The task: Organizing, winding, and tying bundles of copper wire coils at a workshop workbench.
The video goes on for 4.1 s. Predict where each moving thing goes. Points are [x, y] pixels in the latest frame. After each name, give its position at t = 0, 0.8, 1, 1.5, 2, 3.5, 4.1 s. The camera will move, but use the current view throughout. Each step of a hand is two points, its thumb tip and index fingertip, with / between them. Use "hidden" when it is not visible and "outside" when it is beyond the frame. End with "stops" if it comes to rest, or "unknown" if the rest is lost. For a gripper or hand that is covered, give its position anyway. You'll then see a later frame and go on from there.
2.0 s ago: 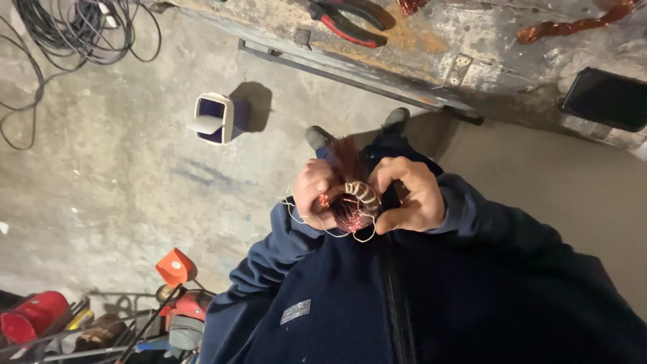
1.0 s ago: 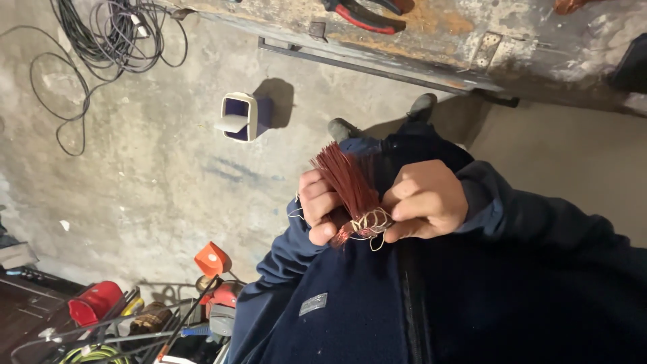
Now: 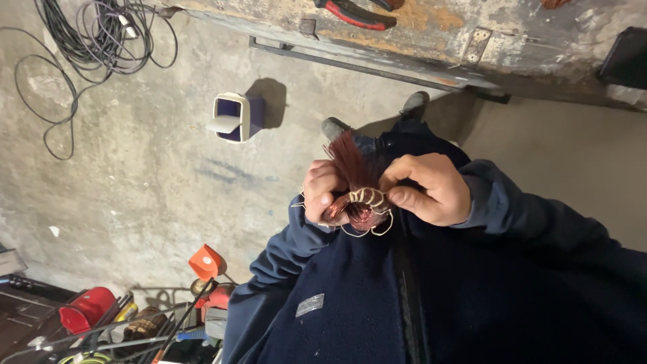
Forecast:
copper wire coil bundle: [357, 194] [359, 170] [353, 169] [360, 157] [357, 151] [407, 136] [380, 104]
white binding string: [382, 212] [386, 174] [378, 177] [360, 149] [335, 173] [350, 253] [389, 282]
left hand: [364, 202]/[324, 197] [348, 178]/[340, 148] [350, 181]/[336, 143] [357, 158]/[342, 124] [322, 152]/[342, 112] [338, 254]/[340, 238] [382, 289]/[361, 268]
right hand: [388, 201]/[386, 189] [397, 161]/[399, 151] [393, 174]/[383, 167] [282, 233]/[287, 229] [284, 277]/[245, 275] [389, 73]/[379, 102] [377, 33]/[374, 76]

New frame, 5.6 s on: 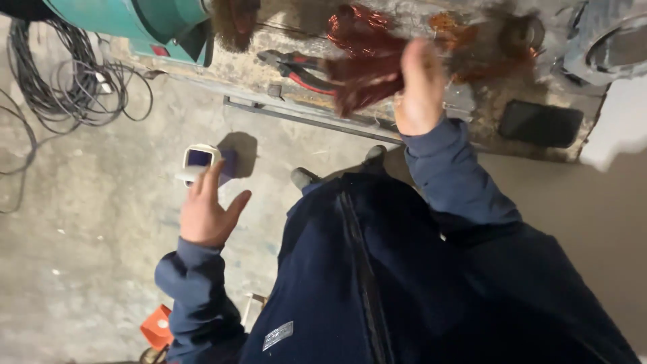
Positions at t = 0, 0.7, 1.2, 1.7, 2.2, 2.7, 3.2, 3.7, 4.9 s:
copper wire coil bundle: [372, 77] [318, 203] [314, 190] [322, 186] [311, 184] [299, 178] [312, 184] [334, 197] [313, 206]
white binding string: hidden hidden [320, 162] [339, 178] [346, 180] [353, 169] [359, 190] hidden [257, 204]
left hand: [247, 193]/[221, 162] [316, 217]/[325, 158] [296, 211]/[303, 147] [322, 218]/[313, 153] [296, 207]/[291, 147] [299, 198]/[276, 148] [282, 191]/[282, 147] [345, 225]/[318, 171] [340, 210]/[291, 160]
right hand: [405, 72]/[420, 41] [314, 235]/[297, 187] [365, 179]/[365, 168] [348, 187]/[353, 174] [366, 212]/[348, 183] [391, 171]/[392, 184] [372, 199]/[377, 209] [324, 210]/[312, 206] [357, 209]/[340, 167]

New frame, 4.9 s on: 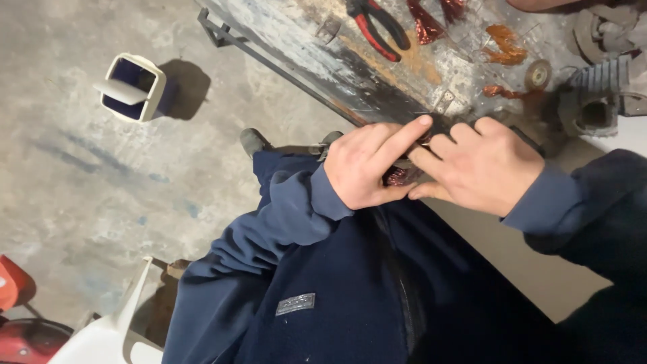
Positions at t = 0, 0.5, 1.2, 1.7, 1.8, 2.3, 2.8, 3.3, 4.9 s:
copper wire coil bundle: [400, 174] [398, 181] [400, 180] [403, 176] [406, 172] [407, 175] [411, 169] [425, 168] [357, 161]
white binding string: [321, 152] [299, 161] [314, 153] [318, 149] [319, 147] [325, 141] [332, 140] [432, 159] [438, 172]
left hand: [412, 187]/[424, 117] [409, 193]/[423, 114] [410, 190]/[424, 113] [408, 190]/[427, 116] [404, 192]/[423, 114] [411, 189]/[431, 116] [414, 189]/[434, 114] [416, 199]/[431, 120] [345, 195]/[342, 109]
right hand: [418, 192]/[419, 144] [435, 165]/[431, 162] [422, 176]/[415, 171] [423, 185]/[431, 176] [427, 188]/[436, 177] [437, 176]/[416, 165] [444, 169]/[429, 159] [450, 184]/[448, 159] [549, 173]/[549, 163]

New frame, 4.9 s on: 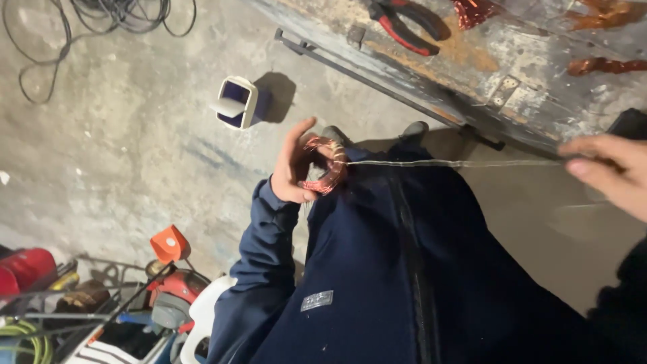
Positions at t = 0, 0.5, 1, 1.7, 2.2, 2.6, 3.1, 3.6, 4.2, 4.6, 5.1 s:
copper wire coil bundle: [326, 165] [351, 182] [350, 184] [386, 209] [394, 221] [360, 190] [372, 187] [384, 116] [410, 94] [400, 58] [492, 62]
white binding string: [455, 163] [364, 179] [373, 180] hidden hidden hidden [328, 132] [339, 206] [385, 160] [416, 163] [407, 161]
left hand: [313, 198]/[309, 117] [320, 189]/[367, 133] [327, 196]/[365, 148] [373, 234]/[404, 192] [390, 244]/[418, 217] [334, 169]/[366, 179] [321, 145]/[342, 170] [354, 217]/[352, 220] [359, 191]/[343, 200] [413, 232]/[382, 223] [403, 220]/[379, 216]
right hand: [605, 161]/[607, 148] [384, 198]/[388, 187] [439, 193]/[435, 203] [349, 191]/[354, 190] [214, 173]/[225, 158] [402, 226]/[385, 179] [409, 196]/[407, 173] [429, 95]/[415, 103] [454, 65]/[444, 83] [446, 33]/[431, 36] [506, 51]/[499, 33]

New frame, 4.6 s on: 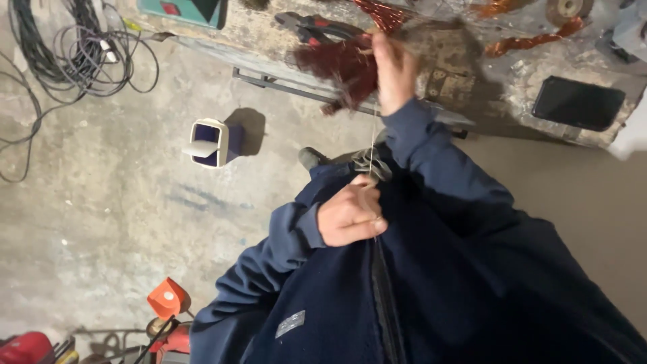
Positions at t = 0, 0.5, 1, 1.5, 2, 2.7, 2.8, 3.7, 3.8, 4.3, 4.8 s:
copper wire coil bundle: [346, 69] [424, 55] [463, 57] [470, 138] [416, 190] [389, 215] [387, 213] [364, 219] [365, 217] [374, 193] [337, 203]
white binding string: [372, 162] [367, 162] [325, 136] [360, 179] [356, 168] [355, 171] [328, 172] [342, 168] [345, 165] [303, 175] [231, 172]
left hand: [382, 228]/[354, 226] [374, 219]/[353, 219] [266, 194]/[270, 210] [325, 242]/[313, 252] [361, 191]/[341, 200] [320, 156]/[322, 129] [279, 144]/[265, 128] [340, 184]/[348, 164] [339, 166]/[345, 152] [239, 193]/[235, 138] [131, 157]/[103, 140]
right hand: [380, 38]/[370, 43] [435, 43]/[422, 28] [452, 51]/[444, 46] [489, 85]/[448, 97] [488, 145]/[422, 156] [463, 219]/[394, 198] [466, 227]/[392, 203] [411, 209]/[347, 189] [412, 210]/[349, 190] [432, 167]/[380, 171] [362, 171]/[357, 177]

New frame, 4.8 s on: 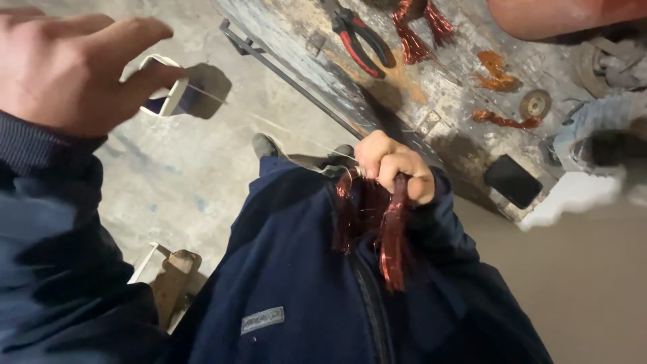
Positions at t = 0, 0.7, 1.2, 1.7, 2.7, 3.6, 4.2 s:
copper wire coil bundle: [376, 210] [397, 199] [408, 201] [422, 188] [372, 194] [289, 213] [309, 204]
white binding string: [278, 136] [342, 177] [363, 162] [303, 157] [369, 158] [309, 205] [367, 194]
left hand: [177, 67]/[156, 30] [282, 131]/[298, 104] [356, 177]/[361, 185] [369, 186]/[378, 179] [340, 206]/[347, 149] [267, 195]/[298, 185] [308, 185]/[309, 166]
right hand: [428, 191]/[397, 193] [448, 153]/[413, 177] [479, 147]/[425, 179] [489, 116]/[443, 156] [419, 245]/[388, 196] [318, 212]/[325, 198] [464, 214]/[446, 220]

